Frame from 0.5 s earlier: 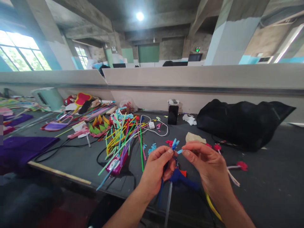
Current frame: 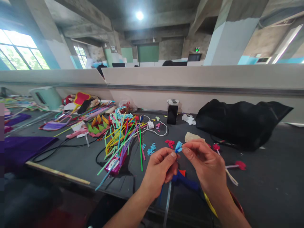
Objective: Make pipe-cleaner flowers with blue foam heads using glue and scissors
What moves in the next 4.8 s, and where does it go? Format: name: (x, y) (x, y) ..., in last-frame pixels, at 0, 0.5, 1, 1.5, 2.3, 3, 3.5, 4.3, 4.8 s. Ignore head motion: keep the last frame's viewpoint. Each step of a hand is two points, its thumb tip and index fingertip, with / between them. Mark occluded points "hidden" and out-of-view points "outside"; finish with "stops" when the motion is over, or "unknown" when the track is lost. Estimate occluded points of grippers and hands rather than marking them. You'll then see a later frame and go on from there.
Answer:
blue pipe-cleaner flower with light blue head: (176, 152) (177, 152) (177, 152) (178, 153) (177, 151) (175, 150) (163, 142) (120, 130) (125, 131)
left hand: (176, 153)/(178, 159) (178, 153)/(178, 160) (179, 154)/(179, 160) (180, 155)/(178, 160) (178, 152)/(178, 157) (175, 151)/(180, 156) (162, 143)/(167, 149) (120, 132)/(128, 133) (125, 132)/(133, 134)
right hand: (184, 149)/(183, 150) (185, 149)/(184, 150) (185, 148)/(185, 151) (186, 148)/(185, 151) (187, 147)/(184, 147) (190, 150)/(188, 147) (185, 150)/(183, 149) (143, 145)/(145, 142) (144, 143)/(145, 139)

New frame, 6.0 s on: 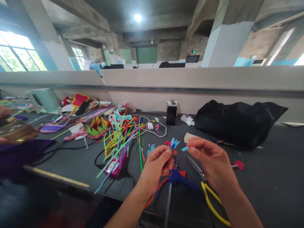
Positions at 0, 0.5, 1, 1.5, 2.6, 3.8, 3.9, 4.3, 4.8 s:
blue pipe-cleaner flower with light blue head: (172, 148) (175, 151) (176, 152) (176, 154) (177, 154) (178, 155) (178, 155) (176, 153) (158, 145)
left hand: (173, 149)/(176, 156) (176, 153)/(177, 159) (175, 153)/(177, 160) (175, 155)/(178, 163) (176, 155)/(178, 164) (177, 157)/(179, 166) (177, 157)/(179, 166) (175, 154)/(177, 163) (159, 148)/(164, 151)
right hand: (189, 149)/(190, 145) (184, 151)/(184, 150) (186, 151)/(185, 151) (184, 152)/(184, 152) (185, 151)/(185, 153) (186, 150)/(185, 152) (186, 150)/(185, 152) (191, 151)/(186, 146) (185, 181)/(178, 171)

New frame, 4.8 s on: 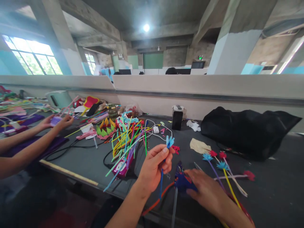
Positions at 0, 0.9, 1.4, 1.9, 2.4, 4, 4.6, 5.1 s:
blue pipe-cleaner flower with light blue head: (168, 147) (163, 143) (168, 146) (169, 146) (169, 147) outside (150, 172) (155, 156)
dark blue hot glue gun: (184, 182) (194, 176) (203, 170) (203, 169) (202, 169) outside (183, 182) (184, 180)
left hand: (169, 150)/(173, 153) (164, 146)/(169, 147) (169, 149)/(173, 152) (170, 149)/(173, 154) (170, 148)/(173, 154) outside (153, 173)/(157, 173) (155, 157)/(158, 160)

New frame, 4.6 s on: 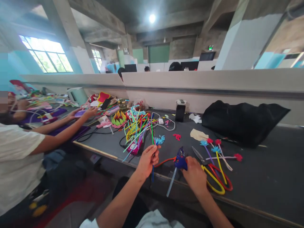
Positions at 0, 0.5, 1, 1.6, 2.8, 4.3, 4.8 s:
blue pipe-cleaner flower with light blue head: (156, 147) (159, 139) (159, 138) (161, 139) (184, 156) (180, 153) (179, 150)
dark blue hot glue gun: (181, 160) (181, 154) (184, 158) stops
left hand: (158, 147)/(160, 148) (159, 139)/(162, 142) (159, 139)/(161, 141) (161, 140)/(164, 142) (184, 158)/(187, 162) (181, 155)/(182, 156) (180, 152)/(181, 153)
right hand: (185, 166)/(186, 163) (180, 147)/(181, 145) (161, 137)/(161, 135) (174, 135)/(172, 135) (192, 151)/(190, 152) unknown

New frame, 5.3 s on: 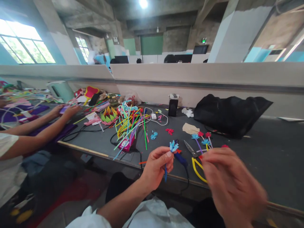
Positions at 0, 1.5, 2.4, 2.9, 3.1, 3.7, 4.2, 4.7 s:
blue pipe-cleaner flower with light blue head: (172, 151) (180, 161) (184, 163) (184, 163) (184, 163) (183, 161) (180, 157) (165, 151)
small light blue foam petal: hidden hidden hidden hidden hidden (189, 159) (191, 160) (182, 153)
left hand: (172, 155)/(173, 154) (179, 163)/(181, 168) (182, 166)/(185, 175) (182, 165)/(185, 175) (182, 165)/(183, 174) (180, 162)/(182, 171) (177, 160)/(181, 166) (165, 152)/(168, 156)
right hand: (200, 160)/(198, 155) (190, 162)/(187, 159) (193, 164)/(193, 165) (194, 160)/(194, 165) (193, 159)/(193, 164) (194, 163)/(195, 166) (196, 162)/(197, 164) (186, 159)/(183, 157)

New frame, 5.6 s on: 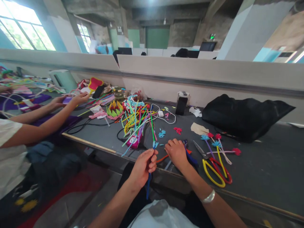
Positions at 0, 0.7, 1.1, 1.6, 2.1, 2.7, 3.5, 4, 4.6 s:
blue pipe-cleaner flower with light blue head: (154, 151) (158, 151) (166, 144) (171, 141) (174, 142) (174, 141) (174, 126) (200, 118) (194, 127)
dark blue hot glue gun: (189, 156) (196, 151) (204, 153) (197, 159) (198, 159) (198, 159) (189, 154) (195, 154) (195, 154)
small light blue foam petal: hidden hidden hidden hidden hidden hidden hidden (181, 147) (201, 154)
left hand: (155, 150)/(157, 154) (157, 152)/(162, 156) (166, 145)/(169, 149) (171, 142)/(175, 148) (174, 142)/(177, 148) (174, 142)/(177, 147) (174, 127)/(176, 133) (199, 120)/(202, 128) (194, 129)/(196, 137)
right hand: (164, 147)/(166, 147) (194, 153)/(195, 150) (196, 164)/(192, 159) (192, 172)/(190, 165) (193, 170)/(190, 164) (193, 171)/(191, 163) (192, 157)/(192, 153) (187, 158)/(183, 148) (207, 156)/(200, 151)

